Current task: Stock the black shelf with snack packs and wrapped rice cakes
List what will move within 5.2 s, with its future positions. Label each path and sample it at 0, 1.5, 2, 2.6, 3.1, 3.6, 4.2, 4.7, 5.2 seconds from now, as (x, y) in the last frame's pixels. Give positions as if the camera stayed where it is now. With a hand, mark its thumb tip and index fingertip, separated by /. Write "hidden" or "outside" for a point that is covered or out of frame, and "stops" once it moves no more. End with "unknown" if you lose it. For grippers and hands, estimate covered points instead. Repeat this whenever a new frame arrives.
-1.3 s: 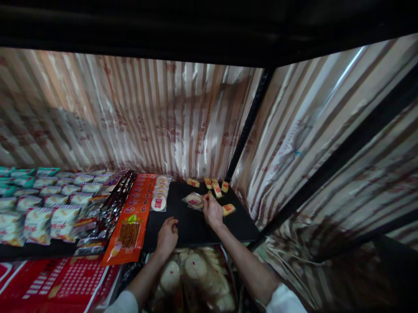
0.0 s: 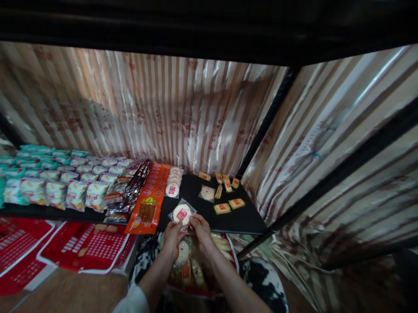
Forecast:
wrapped round white rice cake: (182, 214) (171, 194) stops
wrapped round white rice cake: hidden hidden hidden (177, 247) (177, 247) (179, 255) (187, 252) (185, 248) (182, 241)
left hand: (182, 223)/(180, 222) (170, 206)/(174, 199) (171, 211)/(176, 206) (178, 267)/(181, 254) (176, 269)/(179, 255) (176, 276)/(179, 257) (181, 263)/(184, 252) (181, 251)/(178, 244) (181, 254)/(181, 253)
right hand: (189, 218)/(191, 217) (179, 194)/(178, 192) (183, 202)/(182, 199) (188, 261)/(181, 255) (191, 269)/(184, 263) (192, 268)/(186, 258) (195, 259)/(193, 245) (194, 252)/(194, 251) (186, 252)/(184, 255)

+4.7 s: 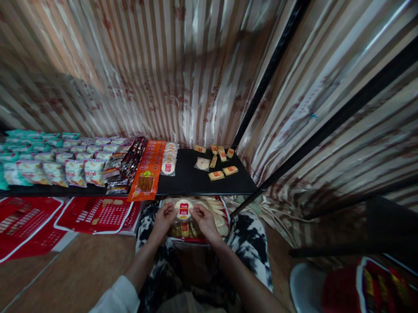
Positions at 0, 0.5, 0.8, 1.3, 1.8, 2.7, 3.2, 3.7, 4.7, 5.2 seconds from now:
wrapped round white rice cake: (184, 209) (181, 203) (173, 201) (172, 195) (169, 174) (168, 170) stops
left hand: (178, 209)/(176, 205) (179, 212)/(179, 212) (170, 206)/(170, 205) (165, 192)/(167, 190) (164, 181)/(166, 173) (167, 185)/(172, 181) (169, 209)/(171, 204) (171, 223)/(176, 217) (177, 216)/(175, 215) (174, 209)/(174, 203)
right hand: (190, 209)/(191, 210) (183, 210)/(182, 213) (186, 208)/(189, 203) (177, 192)/(176, 190) (174, 173)/(174, 174) (177, 177)/(177, 176) (180, 211)/(176, 211) (184, 216)/(181, 206) unknown

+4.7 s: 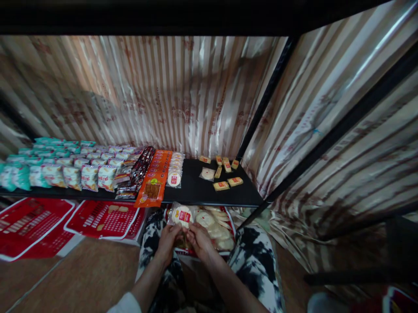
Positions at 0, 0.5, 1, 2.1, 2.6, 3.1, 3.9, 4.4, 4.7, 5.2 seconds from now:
wrapped round white rice cake: (182, 217) (180, 214) (178, 193) (175, 185) stops
wrapped round white rice cake: hidden hidden (180, 214) (180, 214) (180, 214) (179, 215) (179, 219) (184, 214) (184, 225) (183, 218)
left hand: (182, 223)/(180, 223) (179, 216)/(179, 211) (171, 193)/(169, 186) (175, 195)/(176, 185) (177, 201)/(182, 195) (181, 224)/(182, 216) (178, 223)/(180, 217) (183, 220)/(180, 213) (184, 228)/(180, 218) (177, 215)/(174, 200)

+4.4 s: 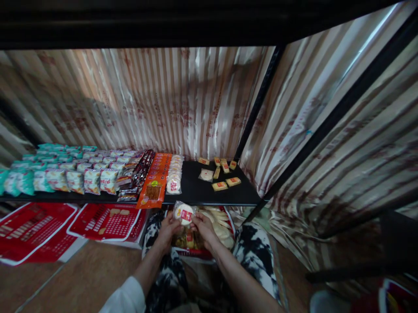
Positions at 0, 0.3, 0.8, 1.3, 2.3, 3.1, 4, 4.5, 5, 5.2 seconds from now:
wrapped round white rice cake: (184, 214) (184, 225) (184, 218) (177, 193) (175, 191) stops
left hand: (183, 219)/(180, 213) (184, 227)/(181, 218) (178, 215)/(175, 201) (173, 202)/(174, 192) (174, 200)/(174, 191) (173, 202)/(174, 191) (179, 197)/(178, 185) (184, 196)/(182, 190) (183, 194)/(181, 189) (181, 195)/(179, 186)
right hand: (189, 215)/(191, 217) (191, 228)/(194, 224) (188, 216)/(188, 215) (180, 192)/(182, 192) (179, 189)/(180, 187) (187, 189)/(186, 188) (187, 161)/(186, 162) (184, 160)/(183, 160) (184, 158)/(182, 158) (189, 160)/(186, 160)

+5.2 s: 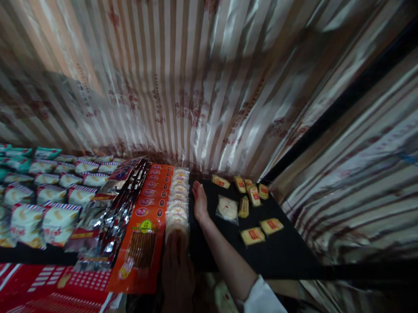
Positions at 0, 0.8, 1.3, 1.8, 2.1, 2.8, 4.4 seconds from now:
wrapped round white rice cake: hidden hidden outside outside (246, 298) (234, 252) (198, 176)
left hand: (189, 255)/(186, 239) outside/(223, 299) outside/(222, 304) outside/(231, 309) (236, 287)/(227, 277) (226, 248)/(224, 238) (200, 181)/(198, 179)
right hand: (202, 185)/(196, 181) (241, 307)/(233, 291) outside/(231, 306) outside/(248, 301) (262, 297)/(255, 290) (244, 262)/(242, 248) (204, 177)/(203, 177)

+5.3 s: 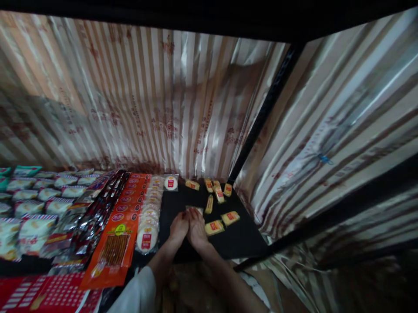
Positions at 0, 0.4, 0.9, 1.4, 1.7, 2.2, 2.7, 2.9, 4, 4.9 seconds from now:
wrapped round white rice cake: (195, 212) (184, 244) (196, 282) (192, 284) (190, 278) (188, 264) (182, 216) (178, 198) (171, 184) (170, 190)
left hand: (187, 215)/(189, 215) (182, 239)/(181, 238) (194, 280)/(197, 275) outside/(203, 306) outside/(195, 300) (179, 294)/(189, 280) (171, 236)/(179, 223) (174, 219)/(178, 204) (173, 202)/(174, 191) (181, 303)/(191, 290)
right hand: (189, 222)/(186, 211) (189, 250)/(184, 233) (202, 272)/(200, 265) (207, 300)/(210, 281) (204, 304)/(208, 272) (200, 272)/(201, 267) (186, 222)/(186, 218) (182, 202)/(182, 200) (176, 190)/(178, 185) (197, 306)/(190, 292)

